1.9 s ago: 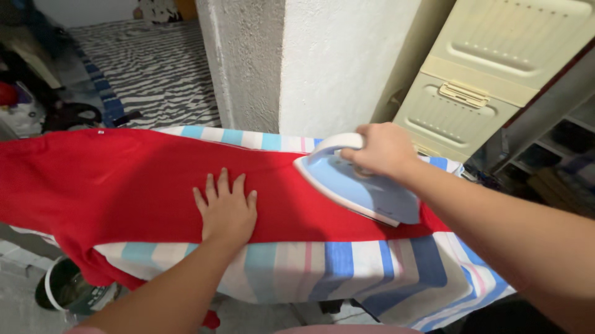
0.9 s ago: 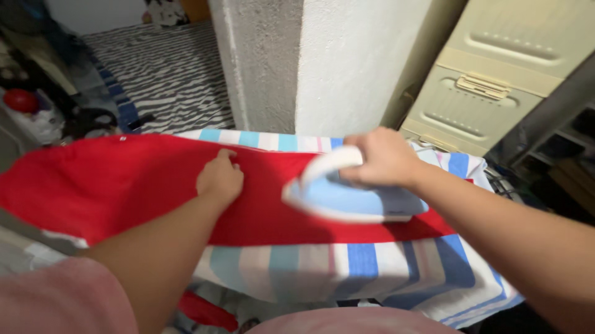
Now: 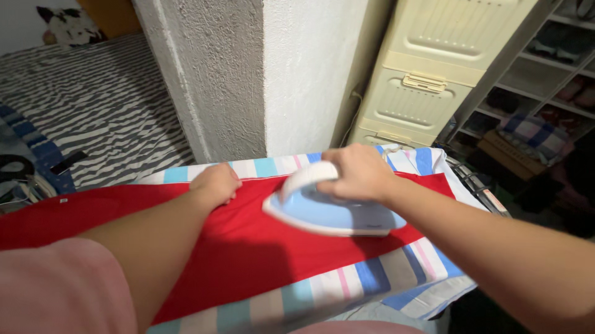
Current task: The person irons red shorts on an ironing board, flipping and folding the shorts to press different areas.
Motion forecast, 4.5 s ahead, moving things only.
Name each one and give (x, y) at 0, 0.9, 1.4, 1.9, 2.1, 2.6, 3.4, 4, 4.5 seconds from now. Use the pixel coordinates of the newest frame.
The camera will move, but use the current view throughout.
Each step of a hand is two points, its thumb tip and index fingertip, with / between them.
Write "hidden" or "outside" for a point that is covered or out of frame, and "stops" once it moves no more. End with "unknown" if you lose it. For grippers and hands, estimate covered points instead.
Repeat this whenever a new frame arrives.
blue and white iron: (333, 209) (340, 203) (294, 215) (264, 212) (257, 206) (236, 216) (198, 209) (173, 210) (167, 209)
red shorts: (218, 246) (218, 240) (178, 250) (178, 250) (178, 250) (174, 253) (146, 259) (128, 256) (128, 256)
left hand: (240, 183)/(237, 188) (231, 177)/(226, 170) (170, 224)/(151, 206) (159, 228)/(147, 210) (153, 218)/(150, 204) (169, 190)/(161, 179) (108, 198)/(105, 180) (70, 242)/(55, 227) (44, 263)/(42, 244)
right hand: (321, 186)/(331, 172) (331, 182)/(340, 167) (283, 195)/(287, 179) (247, 193)/(256, 175) (238, 185)/(250, 167) (224, 194)/(238, 175) (181, 188)/(197, 171) (148, 192)/(165, 172) (136, 188)/(157, 170)

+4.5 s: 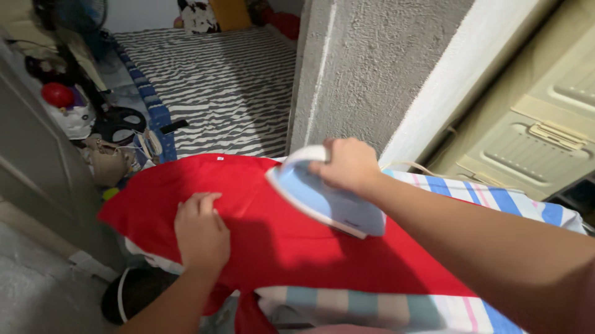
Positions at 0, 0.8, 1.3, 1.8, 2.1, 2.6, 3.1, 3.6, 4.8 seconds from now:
blue and white iron: (327, 197) (347, 215) (345, 226) (427, 231) (457, 271) (515, 268) (503, 255) (398, 216) (287, 186)
red shorts: (274, 234) (274, 234) (274, 234) (274, 234) (274, 234) (274, 234) (274, 234) (274, 234) (286, 242)
left hand: (215, 212)/(217, 196) (217, 208)/(219, 193) (220, 210)/(221, 195) (252, 215)/(251, 200) (333, 239)/(328, 220) (339, 247)/(330, 228) (330, 242)/(322, 224) (300, 240)/(293, 216) (176, 180)/(157, 173)
right hand: (310, 171)/(324, 159) (334, 189)/(350, 180) (330, 199)/(344, 187) (411, 199)/(426, 187) (463, 252)/(457, 236) (518, 247)/(513, 233) (506, 232)/(500, 218) (384, 188)/(395, 179) (267, 156)/(285, 148)

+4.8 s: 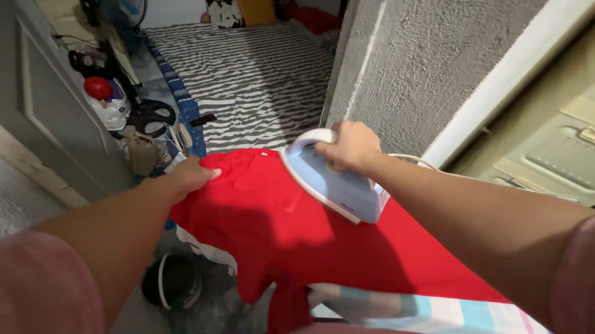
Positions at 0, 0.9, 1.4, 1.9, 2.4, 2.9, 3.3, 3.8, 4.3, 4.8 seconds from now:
blue and white iron: (335, 181) (285, 202) (326, 234) (303, 195) (365, 203) (353, 196) (301, 175) (363, 191) (407, 202) (407, 216)
red shorts: (321, 237) (326, 253) (315, 265) (323, 247) (325, 235) (325, 237) (308, 235) (323, 231) (331, 226) (331, 226)
left hand: (220, 170)/(200, 163) (215, 162)/(203, 157) (216, 163)/(203, 159) (217, 162)/(204, 161) (220, 163)/(207, 159) (241, 139)/(235, 144) (233, 136)/(222, 131) (234, 138)/(219, 130) (296, 184)/(294, 166) (295, 185)/(297, 164)
right hand: (318, 151)/(333, 144) (267, 176)/(286, 163) (313, 211)/(332, 196) (285, 168)/(304, 156) (355, 174)/(370, 164) (345, 168)/(360, 157) (287, 149)/(307, 138) (355, 165)/(368, 157) (398, 169)/(415, 163) (403, 188)/(414, 183)

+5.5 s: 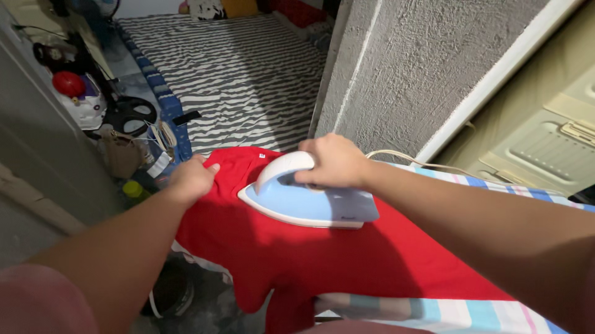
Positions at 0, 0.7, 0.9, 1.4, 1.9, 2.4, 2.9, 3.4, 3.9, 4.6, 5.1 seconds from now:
blue and white iron: (309, 199) (321, 199) (333, 228) (405, 230) (454, 226) (515, 255) (564, 283) (551, 241) (575, 251) outside outside
red shorts: (316, 246) (316, 246) (315, 260) (336, 226) stops
left hand: (217, 165)/(201, 160) (221, 177)/(201, 164) (220, 177)/(203, 167) (223, 182)/(202, 159) (342, 217)/(334, 190) (361, 217)/(347, 190) (437, 250)/(428, 216) (462, 265)/(455, 234) (459, 263)/(448, 237) (551, 294)/(539, 265) outside/(588, 281)
right hand: (298, 176)/(308, 163) (306, 173)/(321, 161) (328, 211)/(333, 191) (402, 204)/(410, 197) (447, 190)/(466, 179) (513, 230)/(522, 217) (564, 263)/(556, 244) (548, 216)/(549, 201) (567, 220)/(577, 207) outside outside

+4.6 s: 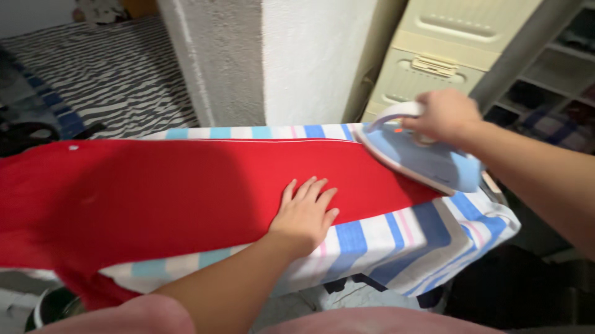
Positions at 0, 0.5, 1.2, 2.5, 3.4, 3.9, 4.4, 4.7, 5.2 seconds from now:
blue and white iron: (418, 154) (471, 187) (466, 176) (466, 176) hidden hidden hidden hidden hidden
red shorts: (200, 197) (200, 197) (200, 197) (200, 197) (225, 205) (190, 205) (59, 180) (38, 199) (50, 192)
left hand: (336, 213)/(333, 190) (381, 225)/(374, 193) (380, 231)/(401, 213) (327, 205)/(338, 168) (26, 197)/outside (10, 200)/(27, 213) outside outside outside
right hand: (403, 128)/(423, 115) (465, 148)/(487, 151) (471, 142)/(492, 154) (473, 135)/(481, 136) (301, 148)/(307, 152) (203, 129)/(213, 131) (183, 63)/(186, 39) (98, 221)/(111, 215) (44, 167)/(27, 182)

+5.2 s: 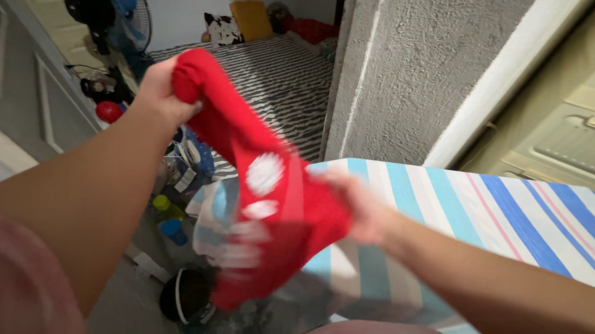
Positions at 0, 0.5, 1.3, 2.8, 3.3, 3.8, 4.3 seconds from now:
red shorts: (270, 190) (343, 173) (379, 177) (358, 217) (361, 219) (375, 212) (374, 213)
left hand: (190, 55)/(200, 53) (195, 77)/(203, 75) (237, 124)/(247, 125) (239, 173)/(240, 178) (242, 175)/(237, 175) (250, 173)/(229, 167) (242, 182)/(222, 181)
right hand: (319, 175)/(297, 184) (465, 144)/(421, 145) (536, 140)/(542, 134) (358, 165)/(359, 163) (363, 169)/(367, 166) (386, 157)/(397, 162) (408, 179)/(422, 173)

